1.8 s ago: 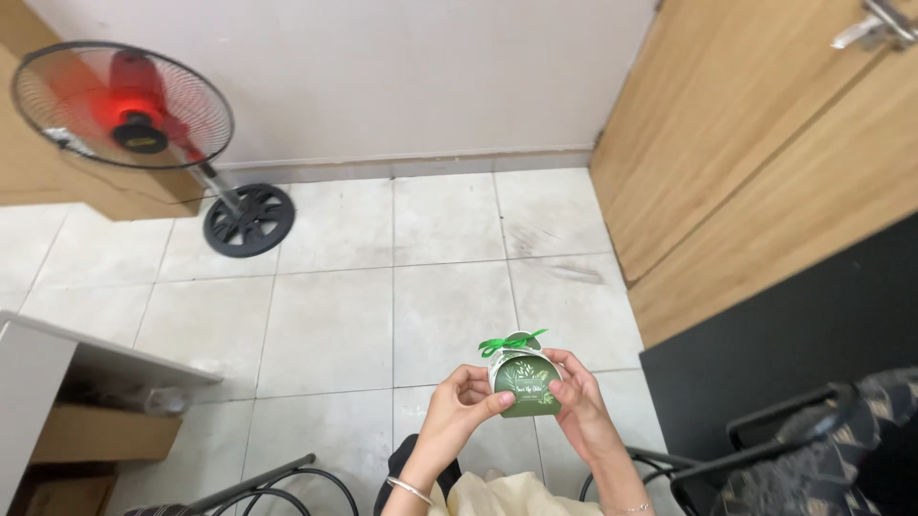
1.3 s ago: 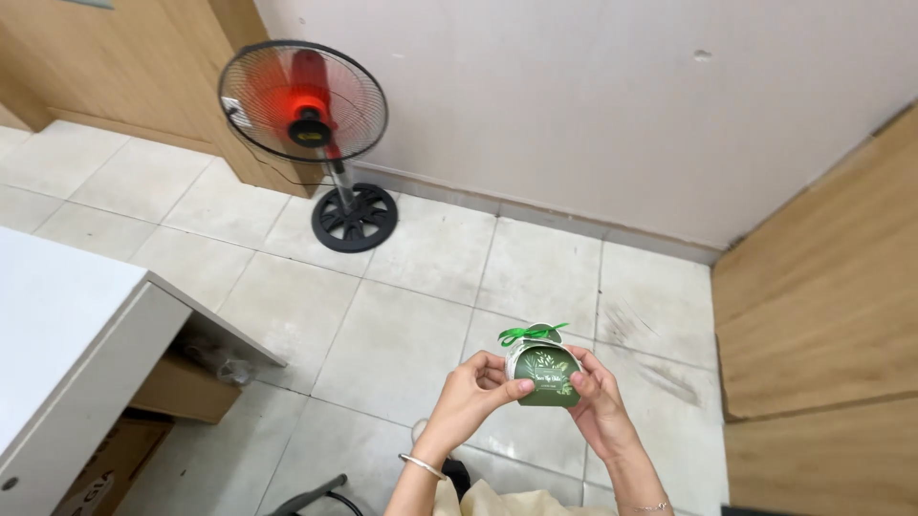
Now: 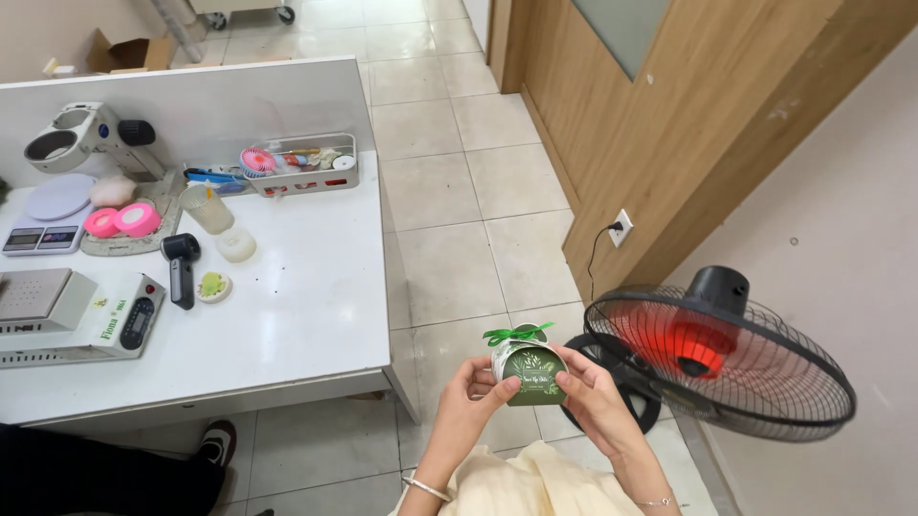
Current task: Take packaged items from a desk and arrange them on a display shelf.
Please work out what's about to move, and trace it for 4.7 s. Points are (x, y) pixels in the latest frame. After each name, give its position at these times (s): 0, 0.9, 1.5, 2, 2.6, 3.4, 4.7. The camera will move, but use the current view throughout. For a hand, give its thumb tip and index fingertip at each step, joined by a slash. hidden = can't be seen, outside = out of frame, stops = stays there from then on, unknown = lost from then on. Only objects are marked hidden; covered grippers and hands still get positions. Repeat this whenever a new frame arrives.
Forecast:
green leaf-print gift box with ribbon: (529, 370) (493, 105) (485, 22) outside outside outside outside
left hand: (514, 381)/(501, 365) (481, 96)/(476, 104) (477, 13)/(469, 24) outside outside outside outside
right hand: (559, 373)/(544, 349) (513, 108)/(509, 110) (497, 25)/(494, 27) outside outside outside outside

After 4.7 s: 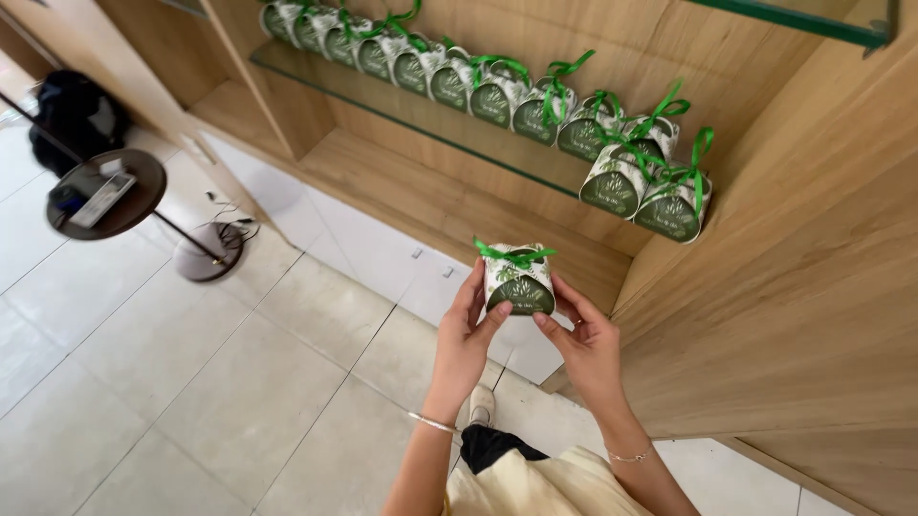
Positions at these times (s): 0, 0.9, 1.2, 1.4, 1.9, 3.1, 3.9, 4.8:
green leaf-print gift box with ribbon: (518, 282) (557, 153) (568, 151) (567, 155) (567, 150) hidden hidden hidden
left hand: (508, 306)/(483, 259) (534, 171)/(535, 136) (545, 164)/(549, 129) (549, 167)/(549, 135) (519, 212)/(525, 179) outside outside unknown
right hand: (538, 320)/(552, 275) (565, 194)/(578, 188) (573, 197)/(589, 199) (580, 201)/(592, 201) (564, 246)/(570, 252) outside outside unknown

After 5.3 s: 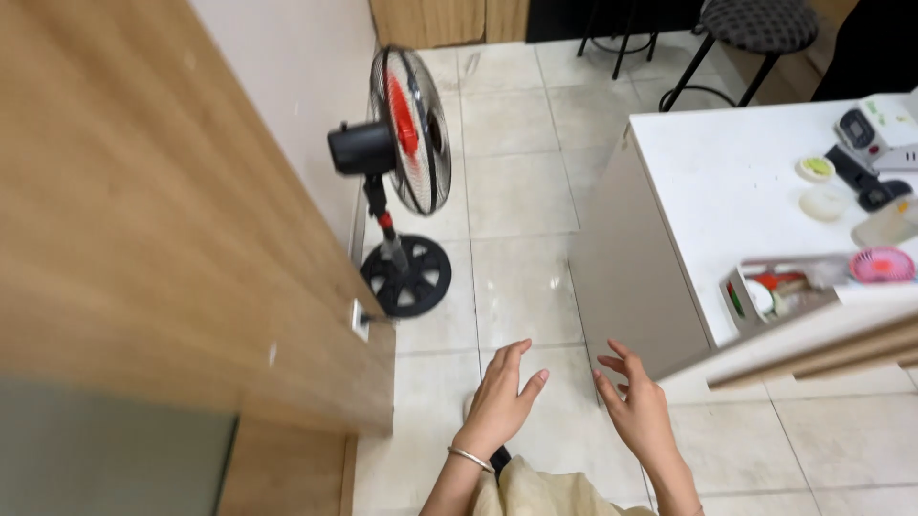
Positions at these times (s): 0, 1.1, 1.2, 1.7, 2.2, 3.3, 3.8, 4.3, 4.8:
left hand: (545, 373)/(526, 343) (567, 50)/(546, 34) (571, 39)/(554, 28) outside outside outside outside outside outside
right hand: (598, 373)/(613, 342) (596, 39)/(606, 24) (602, 28)/(613, 13) outside outside outside outside outside outside

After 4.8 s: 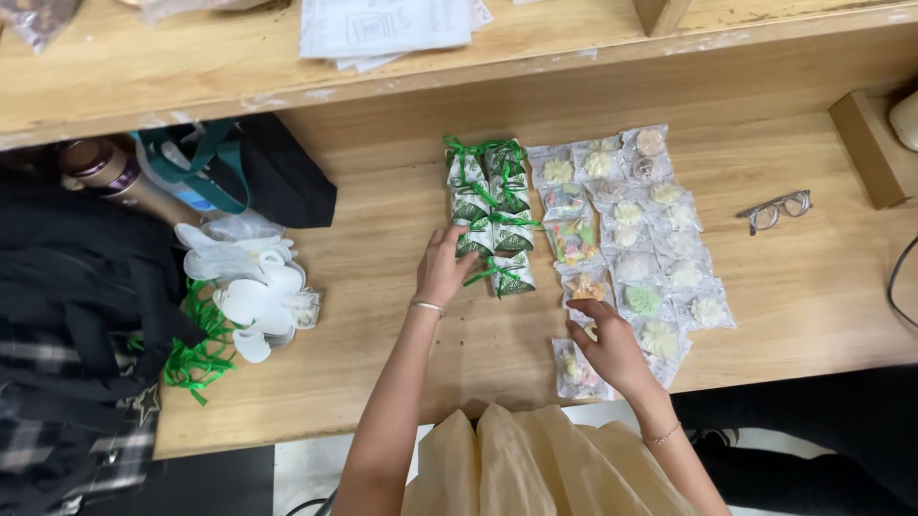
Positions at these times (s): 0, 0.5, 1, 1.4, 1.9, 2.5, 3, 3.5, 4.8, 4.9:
green leaf-print gift box with ribbon: (475, 236) (479, 240) (461, 274) (447, 314) (472, 297) (452, 353) (386, 515) outside outside outside
left hand: (475, 252)/(465, 230) (472, 247)/(467, 236) (426, 259)/(419, 266) (414, 278)/(417, 280) (435, 327)/(411, 277) (447, 445)/(423, 429) outside outside outside outside
right hand: (570, 323)/(570, 303) (547, 337)/(549, 317) (487, 330)/(504, 291) (458, 314)/(453, 278) (490, 311)/(475, 274) (484, 379)/(471, 321) outside/(388, 483) outside outside outside

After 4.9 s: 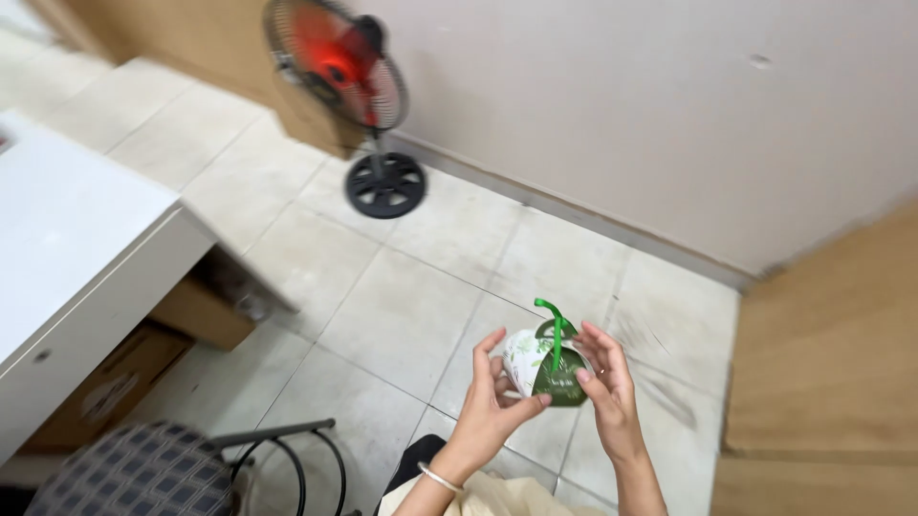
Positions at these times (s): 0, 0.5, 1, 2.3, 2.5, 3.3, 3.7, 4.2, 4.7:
green leaf-print gift box with ribbon: (545, 364) (423, 250) (294, 148) (158, 26) outside outside outside outside outside
left hand: (546, 399)/(503, 330) (409, 259)/(389, 241) (267, 149)/(264, 150) (134, 4)/(118, 18) (88, 0)/outside outside outside outside outside
right hand: (581, 370)/(585, 328) (448, 243)/(448, 222) (311, 132)/(315, 126) (168, 27)/(169, 30) outside outside outside outside outside

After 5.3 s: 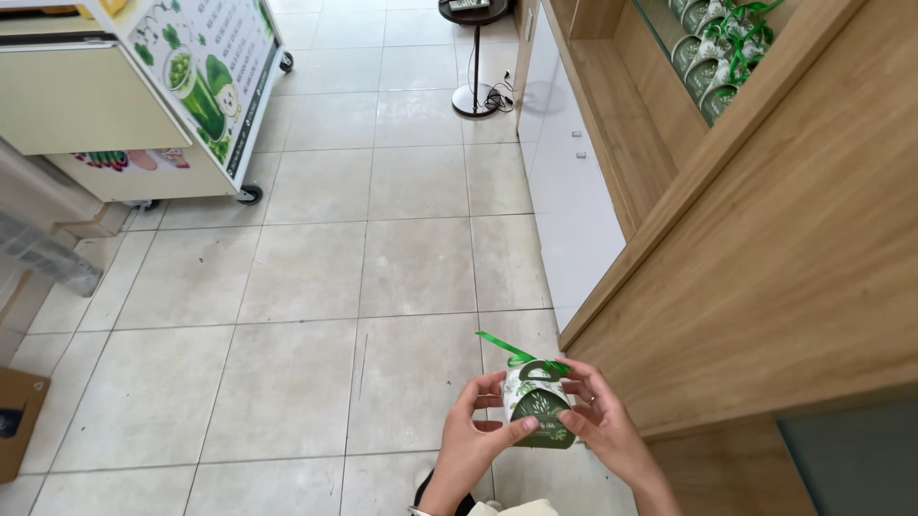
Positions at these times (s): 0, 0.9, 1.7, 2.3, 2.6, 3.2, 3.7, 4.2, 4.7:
green leaf-print gift box with ribbon: (539, 406) (509, 124) (597, 28) (668, 14) (683, 35) (692, 41) (696, 41) (696, 41) hidden
left hand: (534, 421)/(505, 377) (494, 117)/(487, 103) (582, 14)/(582, 6) outside (667, 13)/outside (668, 31)/(706, 10) (661, 26)/outside (628, 72)/(642, 68) (598, 194)/(609, 202)
right hand: (562, 413)/(558, 364) (519, 134)/(529, 124) (604, 40)/(618, 29) (654, 27)/(683, 19) (664, 49)/(678, 49) (680, 45)/(682, 41) (648, 61)/(668, 55) (593, 125)/(604, 130) (547, 222)/(553, 234)

